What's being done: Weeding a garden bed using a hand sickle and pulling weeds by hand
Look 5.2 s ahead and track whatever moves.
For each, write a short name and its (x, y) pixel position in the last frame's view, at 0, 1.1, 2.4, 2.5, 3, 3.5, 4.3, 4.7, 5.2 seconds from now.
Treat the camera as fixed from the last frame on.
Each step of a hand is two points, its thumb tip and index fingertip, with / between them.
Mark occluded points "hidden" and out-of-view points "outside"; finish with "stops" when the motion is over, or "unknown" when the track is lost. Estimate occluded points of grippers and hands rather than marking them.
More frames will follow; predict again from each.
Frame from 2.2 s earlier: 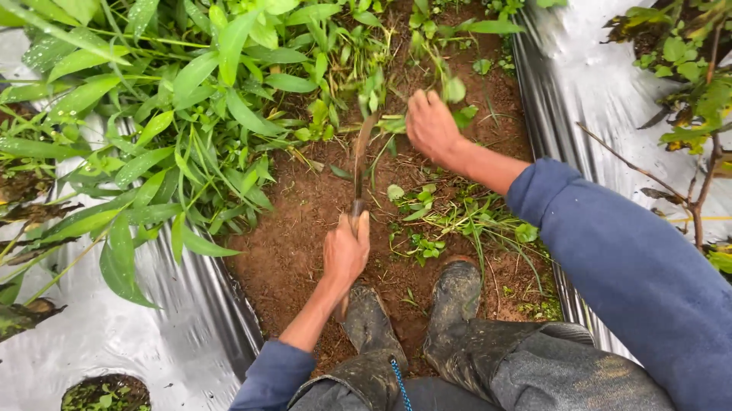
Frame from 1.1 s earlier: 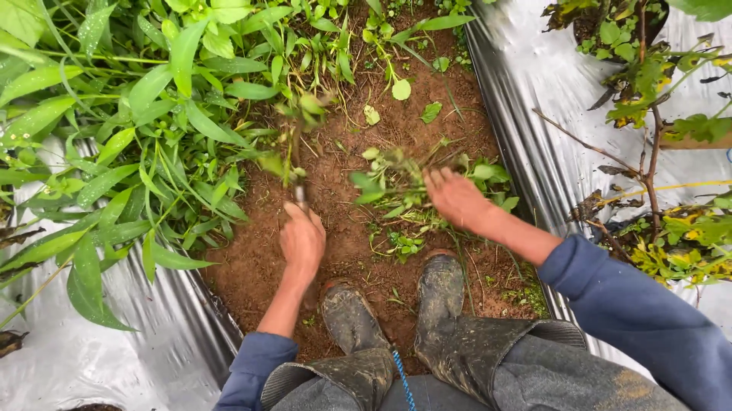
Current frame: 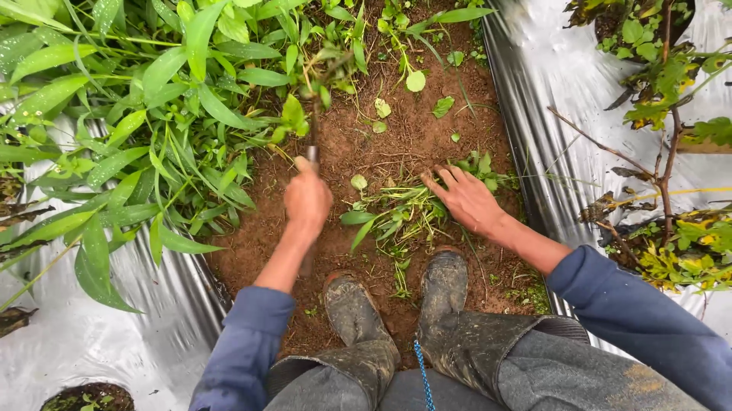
hand sickle with wooden handle: (312, 148) (321, 120) (407, 175) (404, 193) (405, 198) (340, 205) (327, 215) (345, 234) (329, 256)
bunch of cut green weeds: (412, 208) (412, 208) (412, 208) (412, 208) (412, 208) (412, 208) (405, 200) (431, 183) (429, 171)
left hand: (320, 178)/(316, 172) (323, 152)/(321, 141) (393, 193)/(392, 191) (399, 226)/(394, 213) (398, 231)/(399, 225) (342, 233)/(335, 223) (337, 244)/(327, 234) (338, 258)/(336, 248) (333, 286)/(324, 273)
right hand: (452, 189)/(423, 177) (461, 195)/(430, 172) (472, 195)/(450, 176) (474, 191)/(456, 171) (469, 178)/(443, 143) (459, 199)/(430, 175) (432, 212)/(409, 167) (417, 211)/(386, 200) (415, 218)/(396, 173)

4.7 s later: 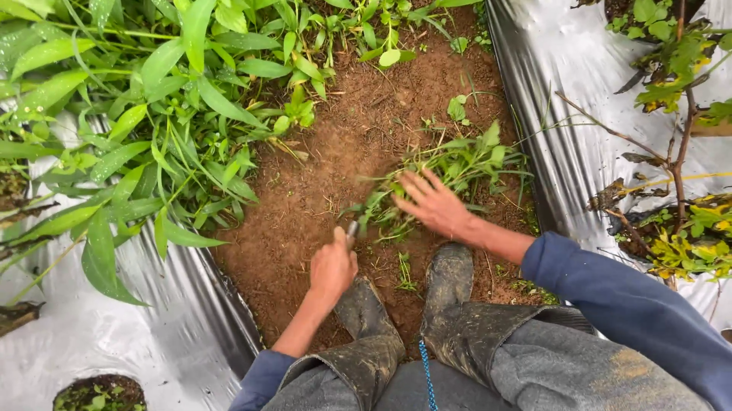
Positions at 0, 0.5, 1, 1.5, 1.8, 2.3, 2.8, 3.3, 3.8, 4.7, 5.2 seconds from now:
hand sickle with wooden handle: (352, 228) (337, 250) (284, 239) (256, 287) (272, 285) (277, 296) (223, 265) (234, 187) (253, 199) (263, 177) (302, 299)
long leafy grass stalk: hidden hidden hidden hidden hidden hidden hidden (289, 86) (396, 16) (445, 26) (466, 67)
left hand: (346, 253)/(344, 242) (341, 281)/(332, 268) (299, 261)/(288, 259) (278, 302)/(269, 304) (290, 293)/(277, 296) (291, 311)/(281, 314) (252, 281)/(235, 286) (253, 206)/(240, 213) (272, 227)/(268, 222) (284, 210)/(271, 205) (315, 321)/(299, 312)
right hand: (425, 206)/(394, 194) (423, 212)/(404, 167) (398, 222)/(380, 196) (315, 209)/(305, 201) (199, 287)/(193, 275) (158, 196)/(96, 198) (213, 115)/(175, 72) (293, 82)/(306, 65) (347, 73)/(342, 57) (373, 89)/(368, 84) (399, 124)/(392, 127)

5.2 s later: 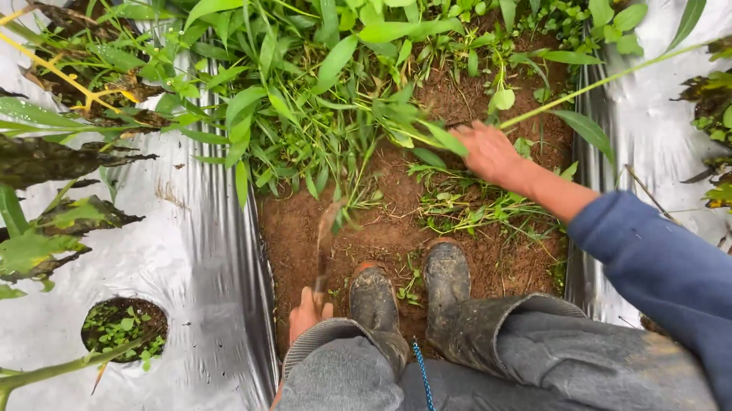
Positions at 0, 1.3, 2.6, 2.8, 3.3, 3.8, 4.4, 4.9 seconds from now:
hand sickle with wooden handle: (320, 281) (283, 262) (384, 97) (391, 69) (382, 181) (399, 72) (372, 216) (365, 151)
long leafy grass stalk: (538, 111) (548, 209) (591, 156) stops
left hand: (328, 305)/(314, 292) (294, 282)/(283, 271) (384, 118)/(375, 126) (403, 86)/(394, 107) (384, 196)/(380, 210) (407, 89)/(397, 115) (375, 232)/(368, 244) (366, 173)/(368, 183)
right hand: (462, 144)/(453, 145) (472, 247)/(469, 239) (458, 203)/(460, 179) (458, 200)/(461, 177) (461, 192)/(464, 174) (464, 200)/(465, 179) (464, 198)/(466, 179) (480, 183)/(475, 163)

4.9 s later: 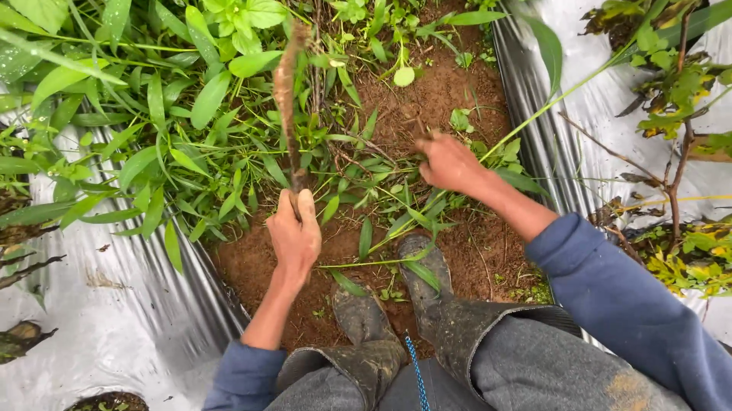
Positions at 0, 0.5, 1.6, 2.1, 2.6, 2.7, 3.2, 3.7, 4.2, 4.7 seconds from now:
hand sickle with wooden handle: (297, 174) (282, 215) (279, 205) (267, 201) (312, 222) (329, 246) (300, 165) (297, 160) (341, 142) (370, 200)
dry brown branch: (317, 69) (315, 76) (358, 115) (371, 176) (461, 190) stops
left hand: (304, 197)/(311, 204) (296, 235)/(304, 251) (290, 217)/(295, 232) (277, 217)/(286, 230) (321, 233)/(317, 241) (339, 265)/(324, 269) (302, 188)/(294, 190) (298, 192)/(293, 185) (328, 169)/(330, 163) (368, 241)/(364, 231)
right hand: (429, 168)/(419, 149) (316, 118)/(331, 114) (359, 120)/(367, 102) (424, 185)/(415, 188) (419, 212)/(419, 204) (415, 213)/(416, 205) (417, 212)/(418, 208) (421, 211)/(420, 207) (422, 218)/(420, 215) (411, 179)/(420, 170)

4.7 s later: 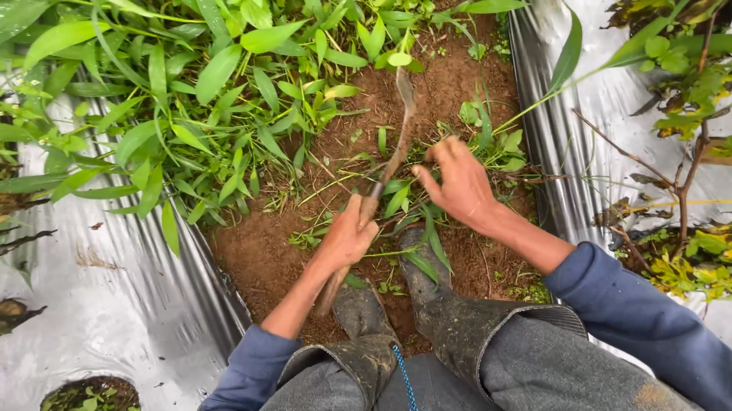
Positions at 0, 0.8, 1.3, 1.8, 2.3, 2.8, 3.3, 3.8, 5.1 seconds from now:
hand sickle with wooden handle: (376, 190) (343, 195) (343, 221) (330, 187) (372, 208) (311, 170) (343, 210) (331, 215) (298, 201)
left hand: (372, 232)/(368, 221) (332, 216)/(324, 216) (338, 237)/(341, 251) (328, 208)/(315, 213) (364, 229)/(361, 231) (314, 198)/(312, 195) (346, 232)/(333, 234) (342, 228)/(336, 241) (307, 230)/(299, 226)
right hand: (419, 170)/(429, 161) (429, 187)/(429, 181) (428, 187)/(431, 179) (427, 186)/(429, 179) (425, 190)/(427, 178) (420, 198)/(424, 180) (417, 194)/(420, 181) (417, 195)/(422, 184) (362, 169)/(357, 155)

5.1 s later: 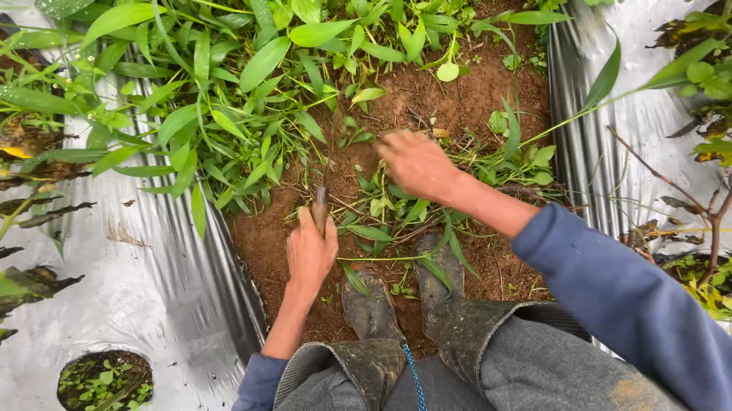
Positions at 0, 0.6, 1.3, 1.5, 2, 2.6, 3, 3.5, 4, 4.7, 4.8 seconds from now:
hand sickle with wooden handle: (320, 194) (362, 194) (362, 155) (353, 141) (371, 142) (404, 182) (425, 192) (368, 194) (354, 213) (372, 207) (379, 187)
left hand: (327, 223)/(319, 219) (362, 224)/(354, 221) (362, 183)/(356, 181) (348, 163)/(343, 163) (353, 171)/(353, 163) (398, 222)/(389, 206) (415, 231)/(411, 229) (356, 223)/(354, 214) (356, 230)/(338, 234) (373, 226)/(354, 231) (378, 204)/(360, 210)
right hand: (386, 168)/(382, 153) (405, 208)/(412, 192) (413, 185)/(418, 166) (416, 201)/(425, 175) (420, 188)/(435, 131) (454, 167)/(460, 162) (464, 156)/(466, 144) (444, 193)/(445, 169) stops

